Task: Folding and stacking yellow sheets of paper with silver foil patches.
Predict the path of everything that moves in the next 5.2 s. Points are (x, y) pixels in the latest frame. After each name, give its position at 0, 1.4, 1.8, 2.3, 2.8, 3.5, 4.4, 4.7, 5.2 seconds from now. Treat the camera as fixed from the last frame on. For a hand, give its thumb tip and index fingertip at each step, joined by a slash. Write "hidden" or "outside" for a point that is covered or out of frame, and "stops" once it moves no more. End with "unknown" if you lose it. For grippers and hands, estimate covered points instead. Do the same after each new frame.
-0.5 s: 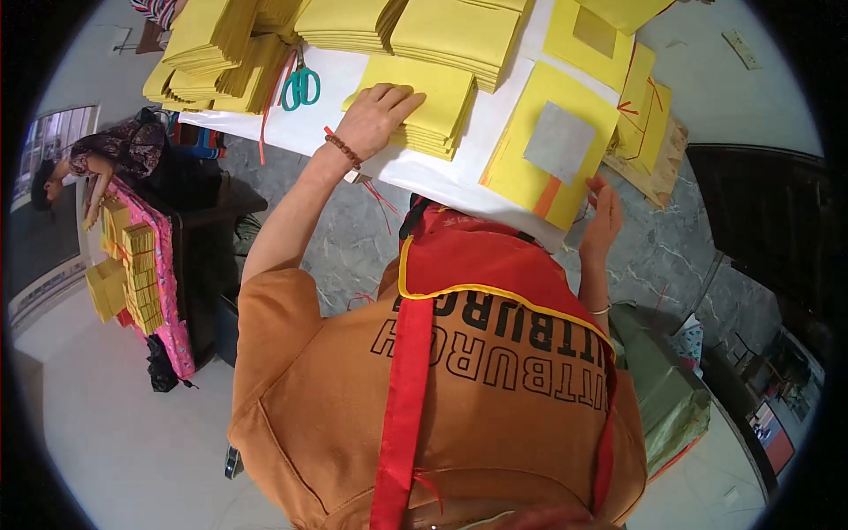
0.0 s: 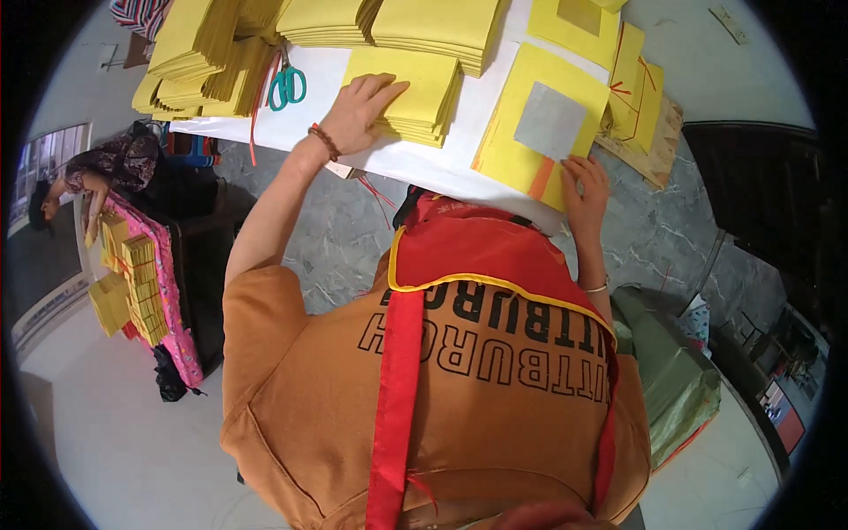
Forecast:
yellow paper with silver foil patch: (543, 125) (545, 121) (545, 126) (543, 146) (533, 136) (535, 137) (541, 136) (488, 97) (404, 81)
left hand: (377, 120)/(405, 80) (525, 157)/(518, 155) (506, 154)/(522, 123) (497, 155)/(492, 150) (504, 122)/(485, 127) (544, 163)/(558, 130) (536, 166)/(553, 146) (442, 109)/(481, 82) (383, 110)/(399, 72)
right hand: (569, 173)/(571, 161) (566, 179)/(564, 165) (562, 175)/(563, 163) (554, 202)/(555, 185) (564, 168)/(575, 148) (565, 165)/(575, 150) (594, 177)/(581, 155) (612, 171)/(594, 147) (429, 86)/(450, 70)

